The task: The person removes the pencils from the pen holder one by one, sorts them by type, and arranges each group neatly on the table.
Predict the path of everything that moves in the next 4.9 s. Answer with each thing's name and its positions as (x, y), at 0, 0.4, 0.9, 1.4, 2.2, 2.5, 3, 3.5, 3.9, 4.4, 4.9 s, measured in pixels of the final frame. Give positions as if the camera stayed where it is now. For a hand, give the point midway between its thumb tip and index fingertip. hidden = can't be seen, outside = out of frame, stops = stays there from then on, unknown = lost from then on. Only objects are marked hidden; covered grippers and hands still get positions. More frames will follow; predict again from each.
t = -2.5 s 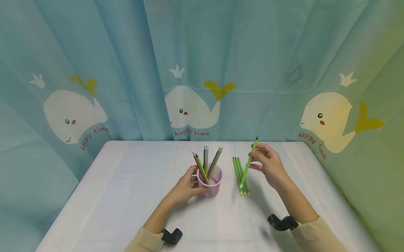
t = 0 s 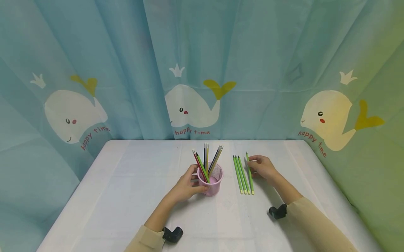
green pencil: (203, 168) (203, 168) (203, 168) (203, 168) (202, 169) (203, 170) (209, 169) (218, 160) (223, 157) (231, 158) (240, 161)
right hand: (248, 162) (247, 162) (246, 160) (219, 159) (199, 166) (200, 168) (207, 162) (219, 151) (225, 147) (231, 146) (240, 149)

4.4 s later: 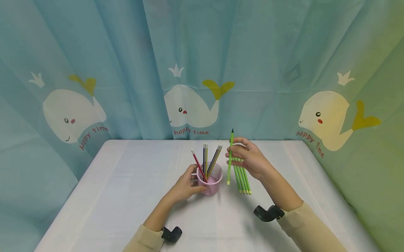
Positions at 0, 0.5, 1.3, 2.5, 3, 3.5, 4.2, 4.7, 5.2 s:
green pencil: (230, 157) (239, 161) (247, 166) (254, 173) (252, 174) (248, 175) stops
left hand: (204, 178) (204, 178) (204, 178) (205, 178) (205, 179) (205, 178) (204, 179) (204, 179) (199, 167)
right hand: (230, 146) (239, 149) (246, 154) (253, 161) (250, 163) (248, 164) (242, 165) (218, 175) (212, 176)

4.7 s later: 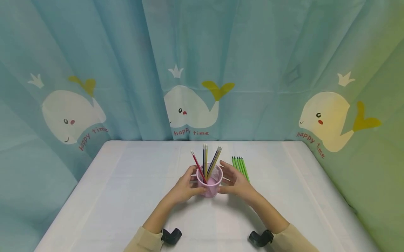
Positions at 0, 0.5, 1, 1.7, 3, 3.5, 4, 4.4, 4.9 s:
red striped pencil: (199, 167) (199, 167) (198, 167) (196, 166) (176, 153) (172, 156) (167, 165) (166, 168) (164, 173)
left hand: (204, 180) (199, 168) (200, 167) (195, 161) (174, 148) (171, 149) (166, 155) (166, 158) (166, 162)

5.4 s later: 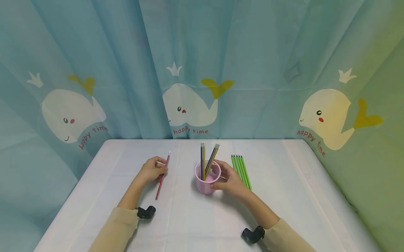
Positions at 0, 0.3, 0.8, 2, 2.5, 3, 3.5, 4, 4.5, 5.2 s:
dark blue striped pencil: (201, 162) (201, 162) (201, 162) (201, 162) (202, 162) (200, 162) (195, 161) (190, 159) (182, 154) (173, 155)
left hand: (166, 166) (166, 169) (166, 170) (198, 159) (202, 160) (201, 162) (196, 162) (191, 157) (182, 154) (172, 152)

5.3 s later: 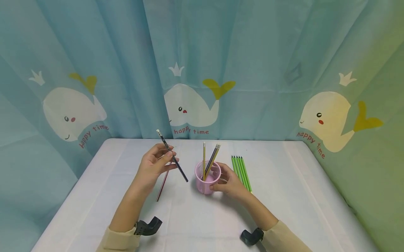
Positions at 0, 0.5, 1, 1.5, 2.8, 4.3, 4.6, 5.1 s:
dark blue striped pencil: (173, 156) (168, 160) (161, 165) (161, 170) (165, 178) stops
left hand: (172, 152) (166, 154) (160, 158) (160, 162) (163, 166) (203, 157) (205, 161) (203, 161)

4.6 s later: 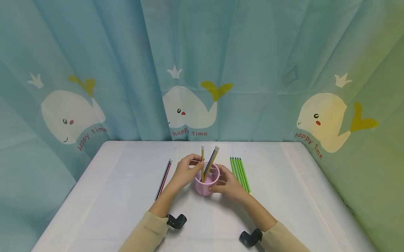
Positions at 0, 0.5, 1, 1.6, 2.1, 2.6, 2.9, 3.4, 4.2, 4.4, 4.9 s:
yellow striped pencil: (203, 164) (201, 164) (199, 161) (195, 158) (193, 156) (186, 154) (179, 154) (168, 157) (161, 162) (159, 164) (157, 170)
left hand: (203, 162) (202, 162) (200, 159) (196, 153) (193, 151) (185, 148) (178, 148) (167, 151) (162, 154) (159, 156) (157, 160)

